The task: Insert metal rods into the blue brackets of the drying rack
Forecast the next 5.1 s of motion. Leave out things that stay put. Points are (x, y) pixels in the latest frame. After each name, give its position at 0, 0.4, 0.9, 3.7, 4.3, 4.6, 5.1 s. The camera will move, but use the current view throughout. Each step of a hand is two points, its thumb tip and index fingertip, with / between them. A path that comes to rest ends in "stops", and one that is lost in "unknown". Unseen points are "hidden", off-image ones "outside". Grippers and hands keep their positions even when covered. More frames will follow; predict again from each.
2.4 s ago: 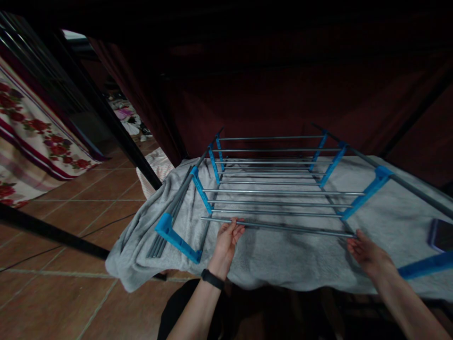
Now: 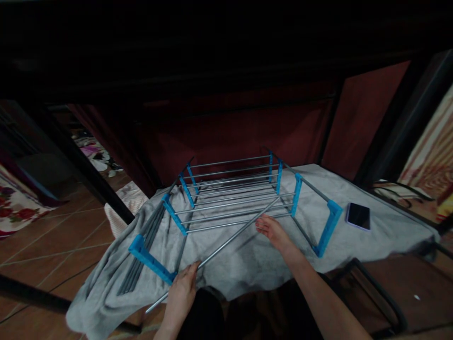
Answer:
silver metal rod: (228, 242) (235, 247) (237, 256) (239, 248) stops
left hand: (195, 276)/(201, 265) (200, 275)/(206, 270) (178, 302)/(175, 299) (198, 256)/(196, 255) (208, 256)/(207, 252) stops
right hand: (261, 219)/(262, 218) (269, 219)/(271, 222) (278, 227)/(281, 228) (295, 234)/(304, 234) (288, 232)/(299, 236) (287, 231)/(296, 234) (288, 232)/(295, 231)

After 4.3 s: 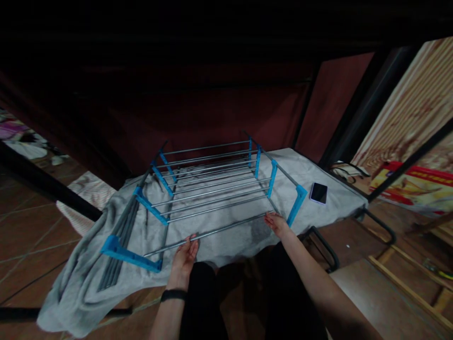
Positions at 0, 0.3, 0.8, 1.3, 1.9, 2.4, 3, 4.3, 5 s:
silver metal rod: (221, 230) (221, 229) (221, 230) (221, 231) (221, 235) (223, 233) (217, 235) (212, 236) (227, 235)
left hand: (191, 243)/(190, 239) (193, 242)/(192, 237) (193, 242)/(192, 240) (195, 241)/(192, 240) (186, 243)/(188, 242) (195, 238)/(195, 241) (199, 238)/(197, 240) (200, 238)/(198, 239) (193, 239)/(193, 240)
right hand: (264, 213)/(272, 216) (262, 213)/(270, 214) (264, 213)/(270, 212) (267, 213)/(272, 212) (271, 219)/(277, 218) (270, 221)/(274, 219) (259, 225)/(261, 223) (255, 229)/(258, 226) (279, 226)/(283, 227)

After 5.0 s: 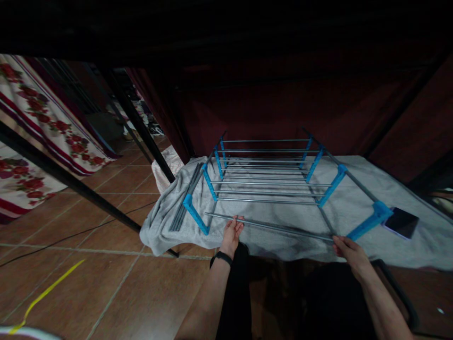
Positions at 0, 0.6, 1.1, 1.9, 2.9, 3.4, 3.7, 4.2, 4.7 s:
silver metal rod: (268, 226) (279, 232) (283, 233) (271, 231) (262, 224) stops
left hand: (237, 218)/(236, 218) (229, 218)/(231, 218) (225, 220)/(228, 219) (232, 219)/(232, 220) stops
right hand: (330, 238)/(334, 241) (355, 250)/(360, 255) (359, 254)/(364, 256) (342, 249)/(344, 248) (324, 235)/(329, 238) (324, 237)/(328, 235) (323, 237)/(328, 235) (324, 234)/(329, 238) (323, 238)/(326, 234)

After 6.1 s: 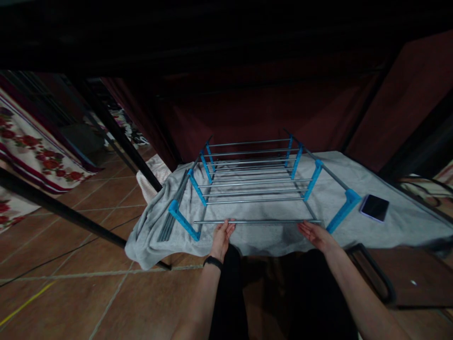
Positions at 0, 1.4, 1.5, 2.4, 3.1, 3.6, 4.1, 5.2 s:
silver metal rod: (257, 222) (265, 223) (266, 223) (252, 222) (245, 221) (234, 221) (231, 220) (241, 220)
left hand: (228, 220)/(227, 223) (205, 228)/(208, 224) (205, 228)/(207, 224) (221, 220)/(220, 222) (226, 220)/(223, 220) (231, 220)/(228, 220) stops
right hand: (303, 224)/(304, 222) (313, 221)/(314, 220) (313, 220)/(314, 220) (300, 220)/(303, 219) (291, 219)/(292, 219) (283, 218)/(286, 227) (279, 227)/(281, 226) (297, 222)/(301, 223)

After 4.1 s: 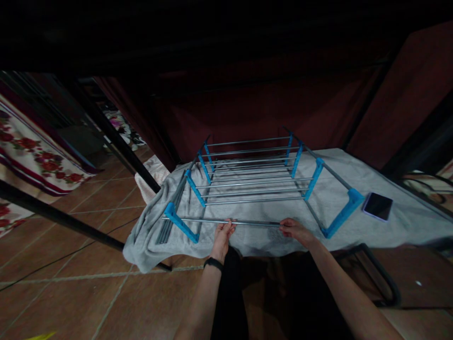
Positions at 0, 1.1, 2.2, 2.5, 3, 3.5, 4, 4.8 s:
silver metal rod: (230, 221) (240, 222) (274, 223) (253, 206) (227, 185) (226, 175) (250, 180) (244, 213)
left hand: (233, 221)/(230, 222) (229, 221)/(227, 221) (226, 210)/(224, 209) (235, 197)/(232, 193) (256, 210)/(253, 204) (259, 225)/(254, 220) (237, 243)/(235, 234) (197, 243)/(196, 240)
right hand: (279, 228)/(281, 226) (298, 223)/(302, 224) (354, 245)/(359, 248) (329, 238)/(330, 238) (276, 237)/(275, 236) (259, 235)/(257, 237) (262, 202)/(260, 200) (276, 193)/(276, 194)

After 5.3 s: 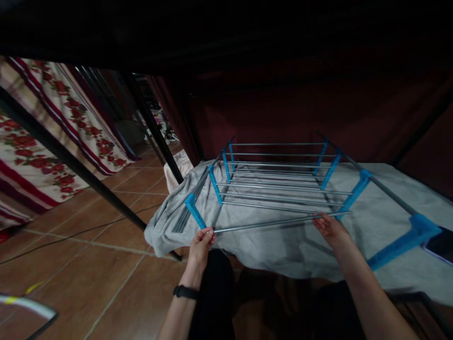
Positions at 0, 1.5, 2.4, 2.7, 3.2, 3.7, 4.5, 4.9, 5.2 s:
silver metal rod: (273, 223) (274, 226) (276, 225) (276, 227) (275, 232) (274, 236) (270, 240) (273, 244) (271, 245)
left hand: (215, 229)/(211, 230) (222, 230)/(220, 231) (223, 231)/(223, 229) (221, 230)/(223, 229) (221, 227)/(222, 226) (216, 230)/(216, 230) (215, 233)/(215, 233) (215, 234)/(216, 233) (214, 232)/(212, 235)
right hand: (319, 216)/(322, 216) (317, 224)/(318, 220) (325, 220)/(327, 220) (324, 223)/(326, 222) (333, 227)/(326, 228) (330, 242)/(334, 243) unknown

